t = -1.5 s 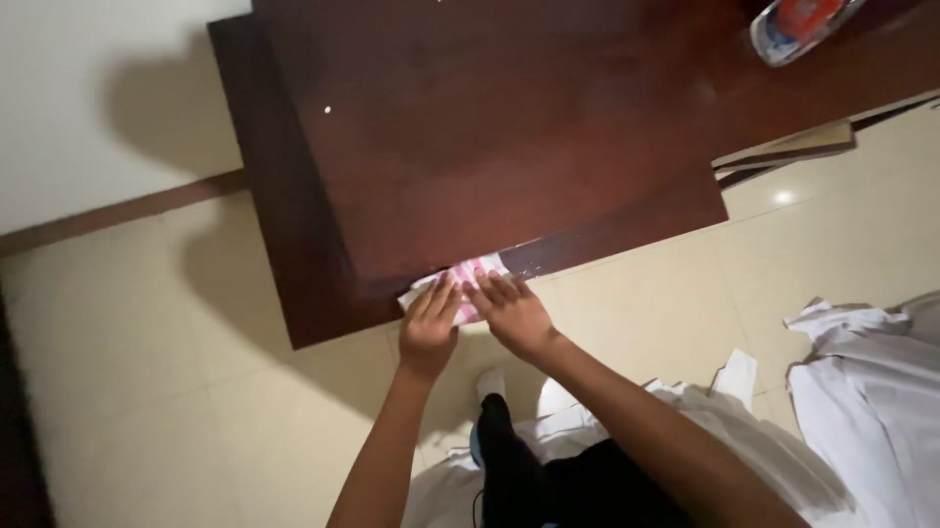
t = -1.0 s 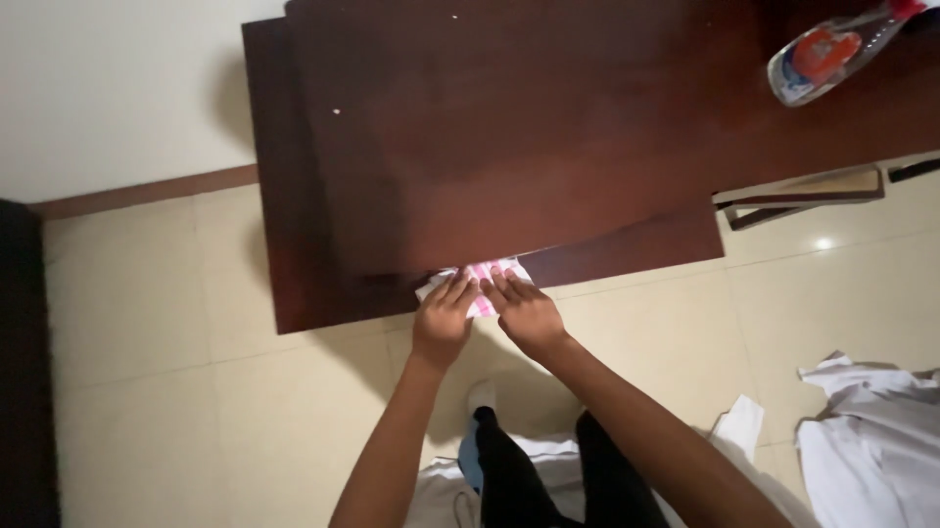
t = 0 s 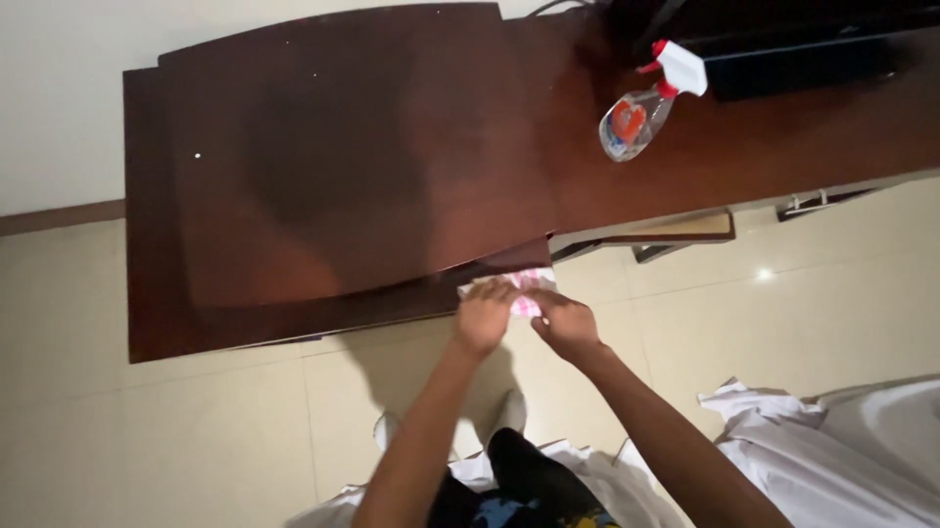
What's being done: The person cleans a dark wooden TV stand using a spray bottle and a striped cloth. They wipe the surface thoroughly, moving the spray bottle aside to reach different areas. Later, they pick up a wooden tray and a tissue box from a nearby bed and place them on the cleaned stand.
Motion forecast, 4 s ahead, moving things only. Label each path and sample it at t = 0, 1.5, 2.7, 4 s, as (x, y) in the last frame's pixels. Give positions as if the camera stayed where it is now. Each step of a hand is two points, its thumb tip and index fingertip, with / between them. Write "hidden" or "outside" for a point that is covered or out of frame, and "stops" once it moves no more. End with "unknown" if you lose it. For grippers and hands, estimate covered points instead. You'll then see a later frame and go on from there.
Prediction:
pink and white striped cloth: (513, 290) (514, 36) (530, 27) (513, 93)
left hand: (504, 305)/(515, 288) (457, 50)/(457, 26) (460, 58)/(464, 32) (455, 80)/(475, 56)
right hand: (535, 320)/(526, 292) (501, 57)/(513, 21) (514, 47)/(529, 16) (490, 114)/(501, 77)

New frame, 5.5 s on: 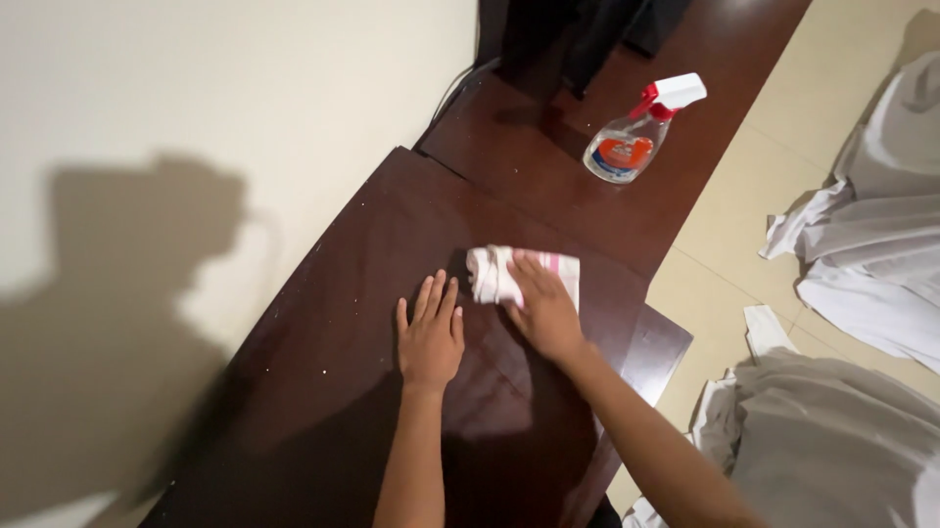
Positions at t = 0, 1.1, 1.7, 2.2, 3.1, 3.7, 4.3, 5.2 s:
pink and white striped cloth: (524, 280) (551, 314) (561, 280) (574, 267) (579, 270) (571, 300) (561, 306) (574, 201)
left hand: (460, 310)/(453, 280) (471, 317)/(464, 284) (487, 316)/(479, 284) (490, 318)/(484, 287) (490, 316)/(484, 286) (493, 315)/(486, 285) (495, 313)/(487, 283) (505, 303)/(495, 273)
right hand: (510, 307)/(511, 262) (540, 341)/(541, 301) (544, 304)/(554, 262) (551, 287)/(565, 251) (554, 286)/(571, 253) (557, 329)/(557, 287) (543, 333)/(552, 290) (553, 217)/(566, 187)

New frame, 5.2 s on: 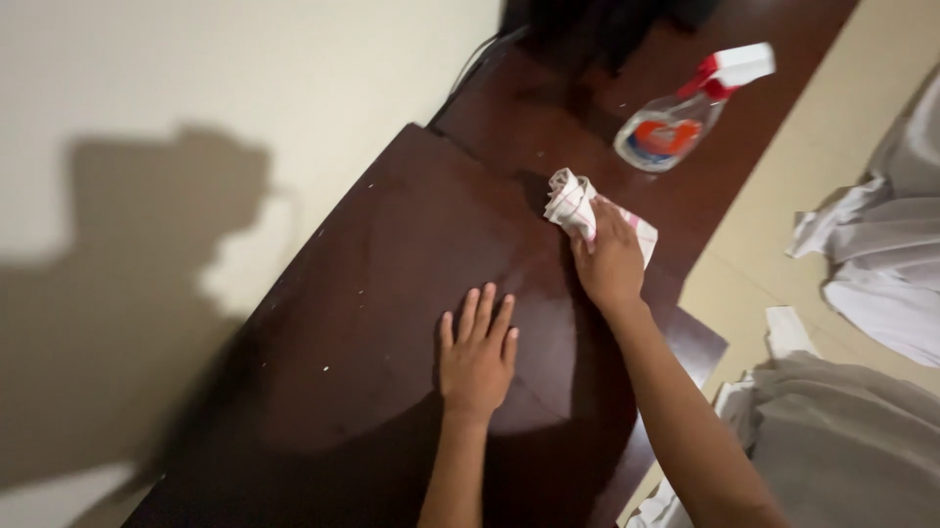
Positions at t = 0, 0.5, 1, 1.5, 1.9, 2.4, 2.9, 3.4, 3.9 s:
pink and white striped cloth: (599, 217) (522, 263) (528, 275) (528, 333) (520, 322) (530, 330) (534, 360) (537, 408) (588, 490)
left hand: (514, 331)/(505, 295) (506, 323)/(489, 291) (510, 338)/(483, 300) (515, 355)/(483, 315) (516, 359)/(479, 321) (517, 370)/(497, 331) (516, 392)/(501, 355) (520, 449)/(503, 411) outside/(554, 493)
right hand: (574, 234)/(592, 201) (513, 291)/(508, 245) (514, 306)/(515, 261) (522, 381)/(514, 322) (523, 376)/(510, 311) (517, 383)/(505, 319) (528, 424)/(516, 365) (546, 465)/(517, 420) outside/(575, 518)

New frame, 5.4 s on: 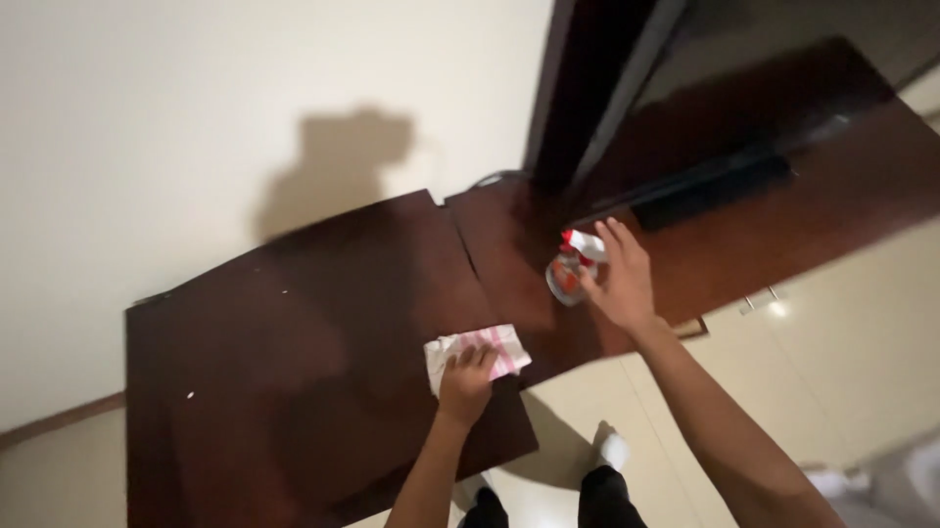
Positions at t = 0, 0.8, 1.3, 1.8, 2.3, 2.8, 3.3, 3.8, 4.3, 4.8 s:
pink and white striped cloth: (476, 356) (579, 366) (671, 425) (785, 396) (875, 367) (905, 361) outside outside outside outside
clear spray bottle with red and white trigger: (573, 267) (621, 333) (646, 341) (760, 317) (844, 271) (899, 277) outside outside outside outside
left hand: (482, 366)/(491, 349) (596, 387)/(588, 346) (688, 432)/(673, 398) (799, 400)/(779, 374) (883, 363)/(861, 341) (914, 357)/(889, 336) outside outside outside outside
right hand: (585, 269)/(600, 224) (621, 340)/(597, 299) (656, 348)/(639, 330) (765, 334)/(739, 317) (843, 294)/(831, 286) (903, 296)/(887, 295) outside outside outside outside

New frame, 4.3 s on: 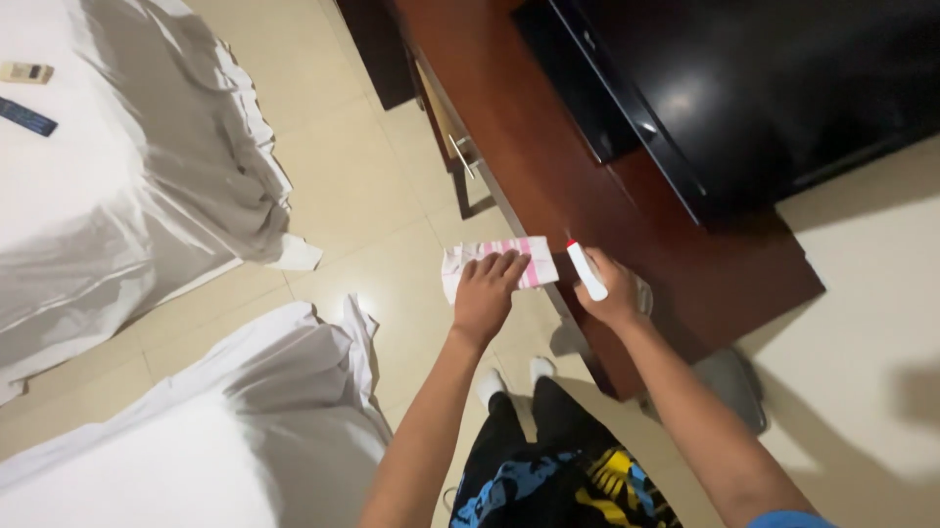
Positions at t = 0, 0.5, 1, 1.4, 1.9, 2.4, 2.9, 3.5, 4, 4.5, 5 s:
pink and white striped cloth: (499, 267) (570, 349) (651, 437) (605, 442) (388, 483) (180, 438) (129, 270) (47, 16) outside outside outside
clear spray bottle with red and white trigger: (611, 286) (664, 378) (769, 471) (718, 448) (496, 407) (329, 347) (256, 247) (182, 33) outside outside outside
left hand: (505, 281)/(522, 257) (577, 364)/(597, 341) (658, 450)/(682, 429) (613, 455)/(632, 429) (403, 491)/(412, 462) (201, 446)/(204, 417) (148, 283)/(155, 253) (70, 35)/outside outside outside outside
right hand: (584, 277)/(582, 249) (644, 375)/(643, 345) (760, 460)/(766, 431) (707, 457)/(705, 428) (483, 436)/(477, 392) (293, 378)/(281, 333) (210, 250)/(195, 204) (135, 11)/outside outside outside outside

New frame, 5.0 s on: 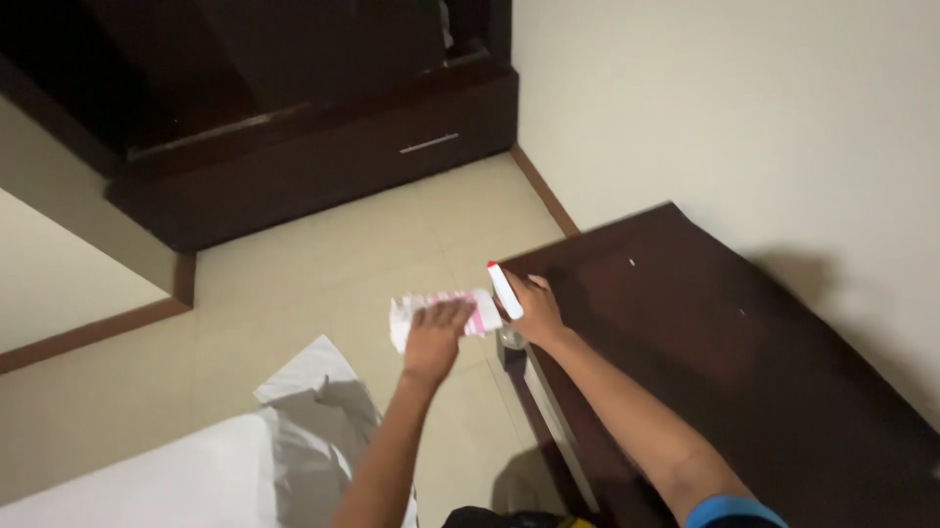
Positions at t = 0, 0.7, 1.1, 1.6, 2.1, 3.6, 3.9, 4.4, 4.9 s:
pink and white striped cloth: (445, 318) (442, 304) (446, 305) (448, 324) (479, 436) outside outside outside outside
clear spray bottle with red and white trigger: (508, 315) (515, 274) (491, 261) (491, 261) (491, 261) hidden hidden hidden hidden
left hand: (452, 328)/(469, 303) (446, 312)/(464, 290) (448, 313)/(468, 293) (453, 332)/(466, 314) (449, 442)/(460, 418) outside outside outside outside
right hand: (496, 309)/(497, 275) (497, 264)/(513, 246) (493, 294)/(519, 254) (483, 338)/(471, 312) (518, 445)/(504, 412) outside outside outside/(780, 524) outside

